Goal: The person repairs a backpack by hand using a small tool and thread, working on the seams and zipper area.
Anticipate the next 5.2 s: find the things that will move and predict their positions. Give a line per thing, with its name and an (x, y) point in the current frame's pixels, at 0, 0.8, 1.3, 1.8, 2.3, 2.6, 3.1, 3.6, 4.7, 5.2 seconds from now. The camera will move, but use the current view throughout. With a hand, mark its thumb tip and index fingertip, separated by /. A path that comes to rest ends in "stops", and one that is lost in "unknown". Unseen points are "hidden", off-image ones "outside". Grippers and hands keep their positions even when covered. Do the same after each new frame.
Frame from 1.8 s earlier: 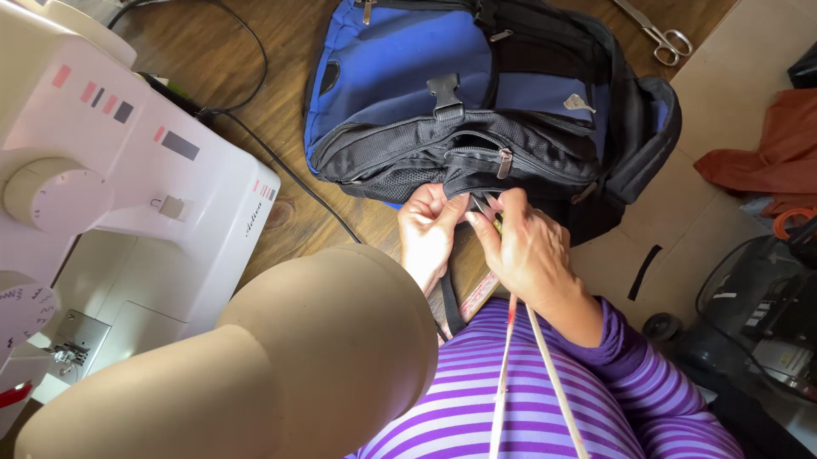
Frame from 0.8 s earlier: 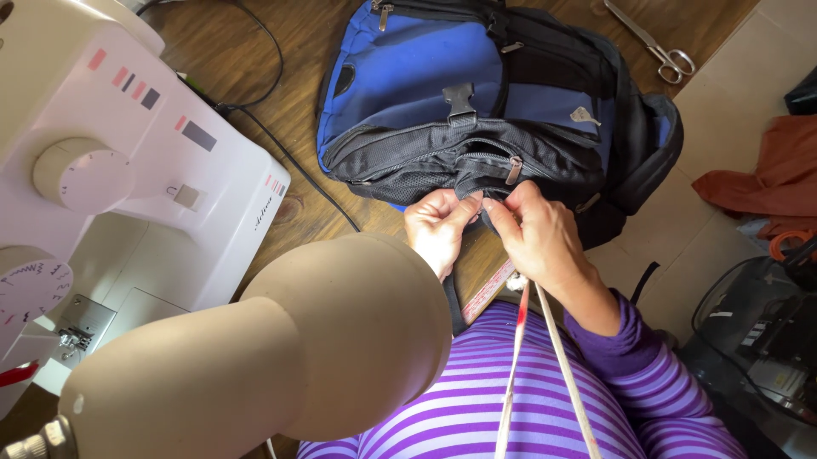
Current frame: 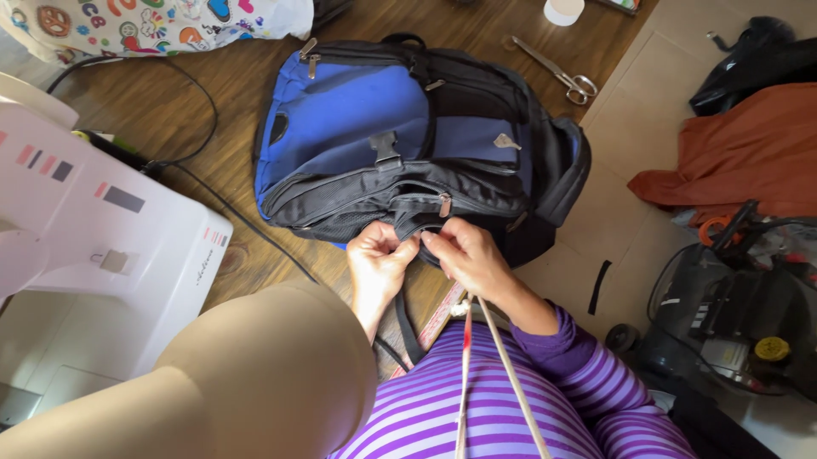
metal zipper slider: hidden hidden hidden hidden hidden hidden hidden (434, 253) (419, 230) (420, 225)
left hand: (419, 236)/(410, 234) (413, 237)/(400, 240) (408, 227)/(398, 241) (401, 227)/(400, 240) (402, 222)/(404, 244) (410, 236)/(404, 240) (418, 239)/(409, 234) (412, 253)/(400, 239) (397, 223)/(395, 217) (392, 216)/(393, 212)
right hand: (425, 239)/(436, 253) (433, 247)/(431, 233) (422, 238)/(420, 229) (415, 227)/(419, 229) (426, 242)/(423, 234) (419, 250)/(423, 225) (438, 229)/(437, 234) (424, 232)/(429, 237) (398, 216)/(388, 209) (396, 206)/(387, 203)

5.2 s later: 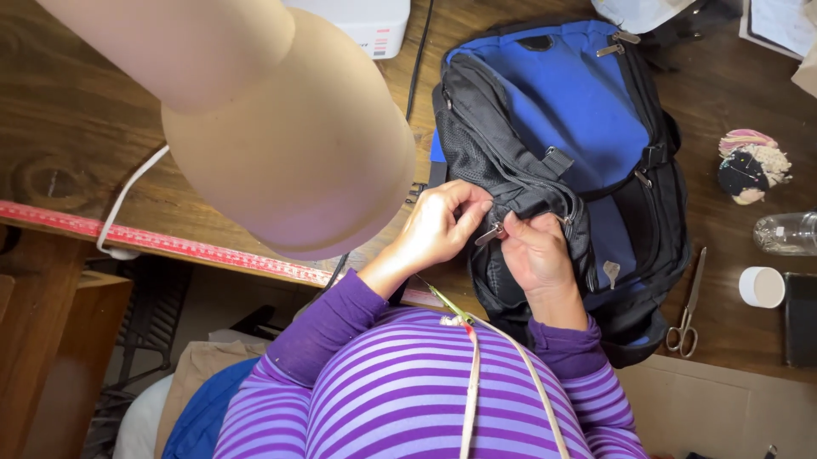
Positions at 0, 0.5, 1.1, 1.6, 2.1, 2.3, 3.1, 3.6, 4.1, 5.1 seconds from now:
blue and black backpack: (564, 185) (563, 186) (564, 191) (565, 190) (557, 192) (556, 190) (558, 188) (554, 215) (569, 203) (551, 213)
metal zipper slider: (489, 235) (489, 228) (502, 243) hidden hidden hidden (475, 235) (468, 230) (467, 222) (530, 211)
left hand: (486, 203)/(489, 203) (472, 204)/(478, 201) (500, 236)/(499, 210) (490, 224)/(480, 205) (499, 220)/(486, 216) (490, 210)/(481, 213) (476, 206)/(476, 200) (518, 285)/(496, 275) (487, 227)/(471, 239) (478, 258)/(467, 279)
right hand: (498, 203)/(497, 193) (498, 199)/(502, 205) (511, 202)/(503, 205) (488, 218)/(496, 214) (491, 215)/(493, 216) (493, 213)/(496, 207) (489, 224)/(481, 221) (456, 226)/(463, 217) (456, 216)/(455, 214) (526, 206)/(541, 198)

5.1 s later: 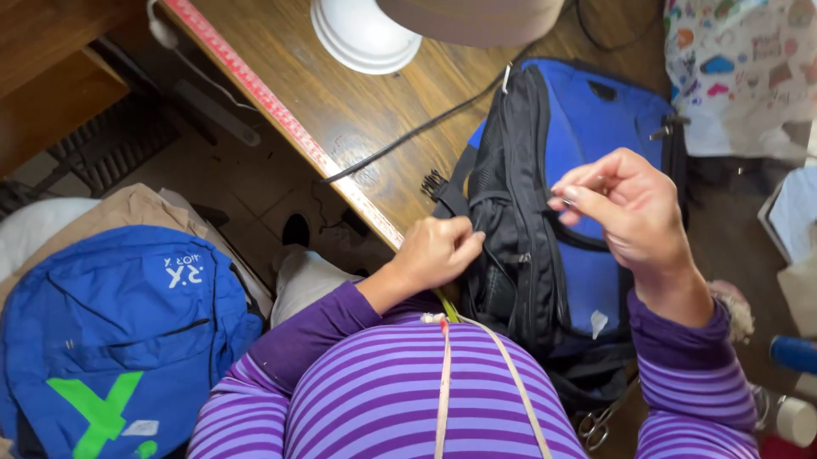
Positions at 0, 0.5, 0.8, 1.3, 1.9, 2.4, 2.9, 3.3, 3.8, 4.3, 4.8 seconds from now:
blue and black backpack: (568, 229) (573, 200) (552, 217) (553, 212) (568, 221) (550, 206) (549, 204) (554, 203) (543, 209) (551, 213) (572, 201)
metal zipper slider: (567, 199) (549, 329) (549, 336) (623, 387) (618, 370) stops
dark metal zipper slider: hidden hidden hidden hidden hidden (500, 305) hidden hidden hidden hidden (485, 212)
left hand: (481, 236)/(458, 250) (475, 191)/(453, 183) (459, 303)/(472, 276) (482, 304)/(476, 281) (491, 301)/(477, 300) (500, 299)/(491, 300) (495, 372)/(521, 339) (505, 375)/(525, 347) (508, 369)/(507, 376) (553, 405)/(562, 402) (462, 294)/(430, 285)
right hand: (566, 193)/(584, 191) (528, 320)/(534, 305) (544, 340)/(550, 328) (611, 382)/(630, 385) (489, 304)/(517, 321) (496, 307)/(499, 322) (479, 329)/(486, 331) (487, 346)/(491, 349) (494, 343)/(482, 357) (421, 299)/(431, 300) (487, 216)/(480, 235)

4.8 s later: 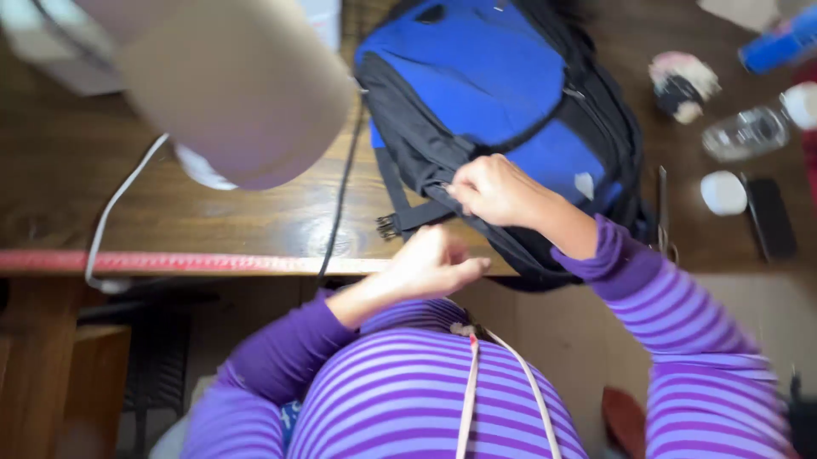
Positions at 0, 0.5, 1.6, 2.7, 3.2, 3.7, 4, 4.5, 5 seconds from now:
blue and black backpack: (500, 128) (508, 135) (477, 134) (468, 144) (463, 147) (441, 143) (430, 126) (444, 120) (444, 118)
metal zipper slider: (645, 195) (645, 195) (645, 195) (645, 195) (645, 195) (645, 195) (664, 172) (703, 186) (748, 203)
dark metal zipper slider: (449, 189) hidden hidden hidden (449, 131) (645, 171) (708, 184) (735, 191) (762, 199)
left hand: (487, 264)/(461, 277) (483, 201)/(473, 214) (422, 190)/(412, 218) (471, 223)/(467, 246) (393, 214)/(381, 221) (379, 189)/(371, 173) (390, 184)/(386, 172) (392, 173)/(388, 160) (390, 172)/(382, 157)
right hand: (453, 190)/(461, 206) (444, 198)/(447, 188) (389, 187)/(395, 180) (414, 5)/(406, 17) (464, 119)/(457, 98) (733, 141)/(723, 137) (664, 187)/(688, 174) (719, 213)/(722, 222) (762, 178)/(802, 165)

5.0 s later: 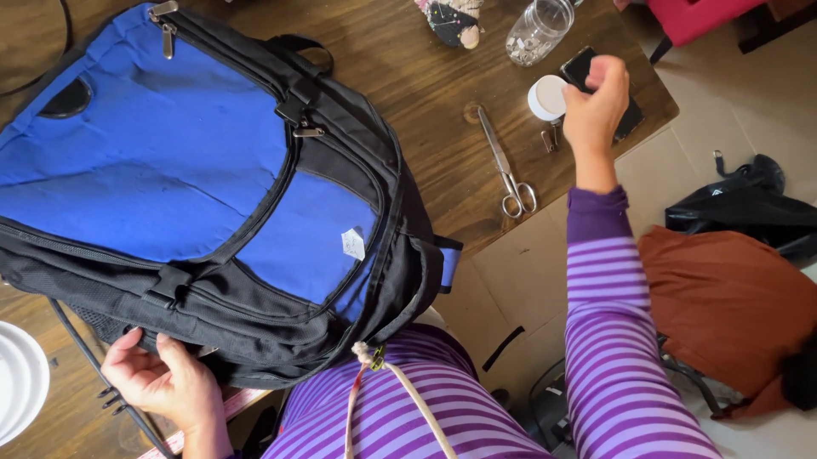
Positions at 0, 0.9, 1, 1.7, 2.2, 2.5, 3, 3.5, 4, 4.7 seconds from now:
blue and black backpack: (223, 198) (222, 210) (222, 210) (218, 226) stops
clear plastic jar of zipper parts: (539, 31) (515, 79) (507, 81) (409, 185) (380, 214) (383, 217) (351, 202) (351, 195) (368, 192) (439, 101)
zipper slider with ring pull: hidden hidden hidden hidden hidden hidden (412, 184) (416, 173) (443, 173) hidden
left hand: (160, 343)/(137, 338) (162, 346)/(142, 345) (160, 345)/(141, 344) (308, 215)/(303, 168) (336, 179)/(362, 166) (345, 181)/(367, 166) (296, 187)/(337, 172) (321, 200)/(329, 171) (384, 234)/(349, 172) (464, 134)/(409, 93)
right hand: (566, 89)/(591, 64) (497, 97)/(531, 62) (487, 97)/(522, 62) (405, 224)/(429, 174) (390, 293)/(374, 218) (402, 295)/(362, 222) (455, 262)/(420, 191) (423, 198)/(422, 174) (444, 190)/(444, 141) (542, 154)/(550, 150)

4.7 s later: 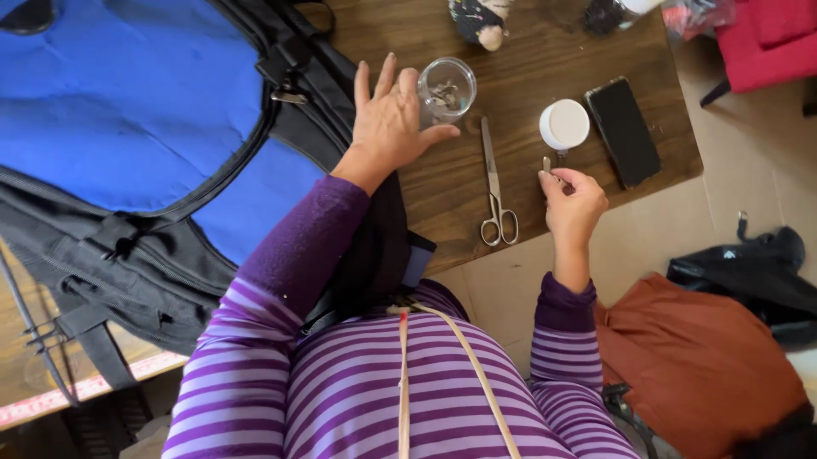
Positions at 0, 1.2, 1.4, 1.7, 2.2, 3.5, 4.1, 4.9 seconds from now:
blue and black backpack: (179, 172) (211, 161) (209, 159) (237, 145) (250, 138) (211, 155) (227, 165) (255, 174)
left hand: (461, 133)/(414, 76) (48, 311)/(110, 287) (19, 316)/(79, 289) (46, 302)/(90, 275) (95, 301)/(113, 275) (513, 161)/(512, 176) (263, 196)/(196, 137) (118, 23)/(105, 7)
right hand: (543, 173)/(553, 171) (125, 283)/(123, 265) (107, 284)/(101, 267) (119, 272)/(113, 286) (91, 284)/(71, 279) (560, 207)/(565, 197) (502, 131)/(516, 116) (198, 40)/(164, 3)

